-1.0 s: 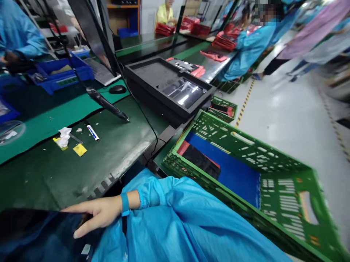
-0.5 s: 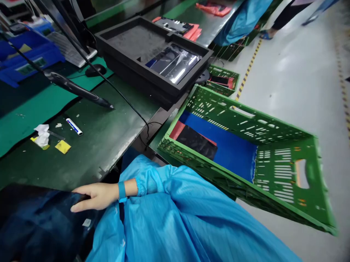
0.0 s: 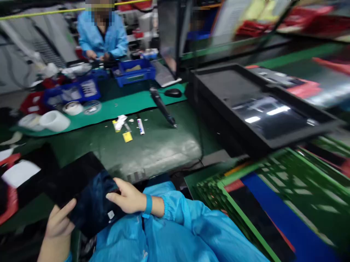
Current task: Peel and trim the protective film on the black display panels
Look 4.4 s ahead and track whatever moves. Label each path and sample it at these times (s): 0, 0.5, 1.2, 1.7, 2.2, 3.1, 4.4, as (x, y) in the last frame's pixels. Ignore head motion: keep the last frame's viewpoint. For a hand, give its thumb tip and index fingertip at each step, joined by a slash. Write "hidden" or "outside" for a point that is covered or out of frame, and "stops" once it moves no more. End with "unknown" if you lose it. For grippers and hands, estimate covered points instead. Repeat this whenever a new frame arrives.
black display panel with small white sticker: (85, 193) outside (51, 231) (62, 221) (63, 219) hidden hidden
glossy black display panel with film: hidden outside outside outside outside outside (100, 116)
left hand: (78, 203)/(69, 188) outside outside/(60, 258) outside unknown
right hand: (106, 198)/(108, 191) outside/(73, 257) (65, 212)/(67, 211) (74, 206)/(77, 205) (85, 233)/(84, 220) (75, 204)/(68, 199) (123, 133)/(125, 137)

